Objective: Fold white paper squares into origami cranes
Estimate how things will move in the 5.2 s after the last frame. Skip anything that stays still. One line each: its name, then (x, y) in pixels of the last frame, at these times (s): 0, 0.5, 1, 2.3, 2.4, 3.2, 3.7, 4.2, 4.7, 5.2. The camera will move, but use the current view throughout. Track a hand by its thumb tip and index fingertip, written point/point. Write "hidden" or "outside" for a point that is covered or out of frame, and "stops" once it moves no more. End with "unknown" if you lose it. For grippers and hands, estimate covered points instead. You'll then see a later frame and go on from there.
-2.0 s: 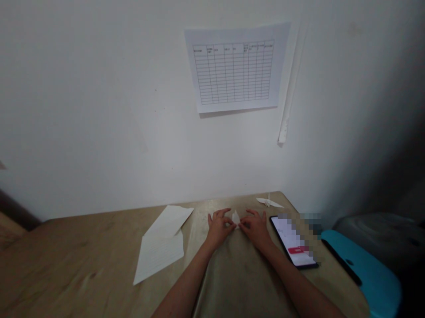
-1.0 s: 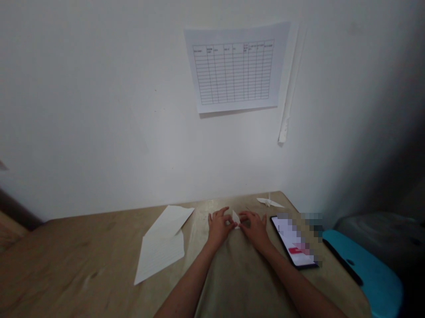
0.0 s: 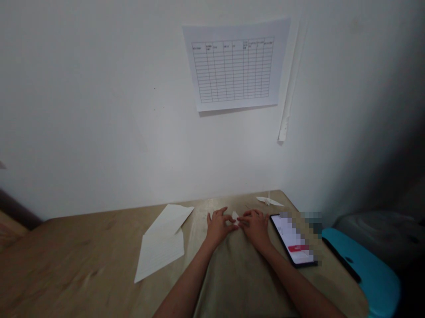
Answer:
left hand: (237, 227)/(234, 223) (236, 226)/(234, 217) (237, 226)/(235, 220) (236, 227)/(234, 219) (236, 227)/(234, 221) (237, 226)/(236, 215) (237, 225)/(235, 212) (237, 225)/(233, 212) (236, 226)/(236, 215) (235, 222)/(234, 216)

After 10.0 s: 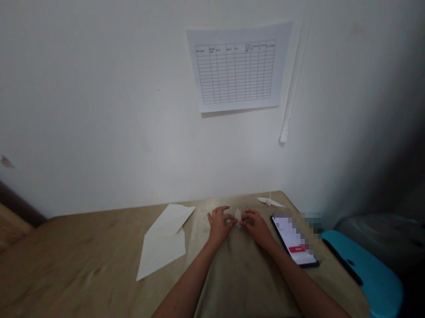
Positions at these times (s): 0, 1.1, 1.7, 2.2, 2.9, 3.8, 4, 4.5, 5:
left hand: (235, 221)/(236, 221) (238, 225)/(237, 223) (237, 225)/(236, 225) (237, 226)/(238, 220) (239, 225)/(241, 218) (239, 225)/(238, 210) (239, 226)/(238, 209) (239, 228)/(239, 225) (239, 224)/(238, 224)

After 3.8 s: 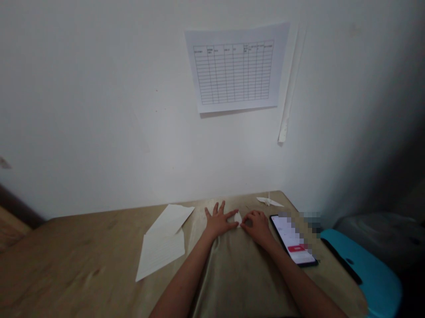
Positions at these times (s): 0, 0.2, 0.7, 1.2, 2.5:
left hand: (239, 225)/(237, 211) (238, 226)/(237, 209) (238, 228)/(239, 225) (238, 224)/(237, 224) (239, 225)/(237, 213)

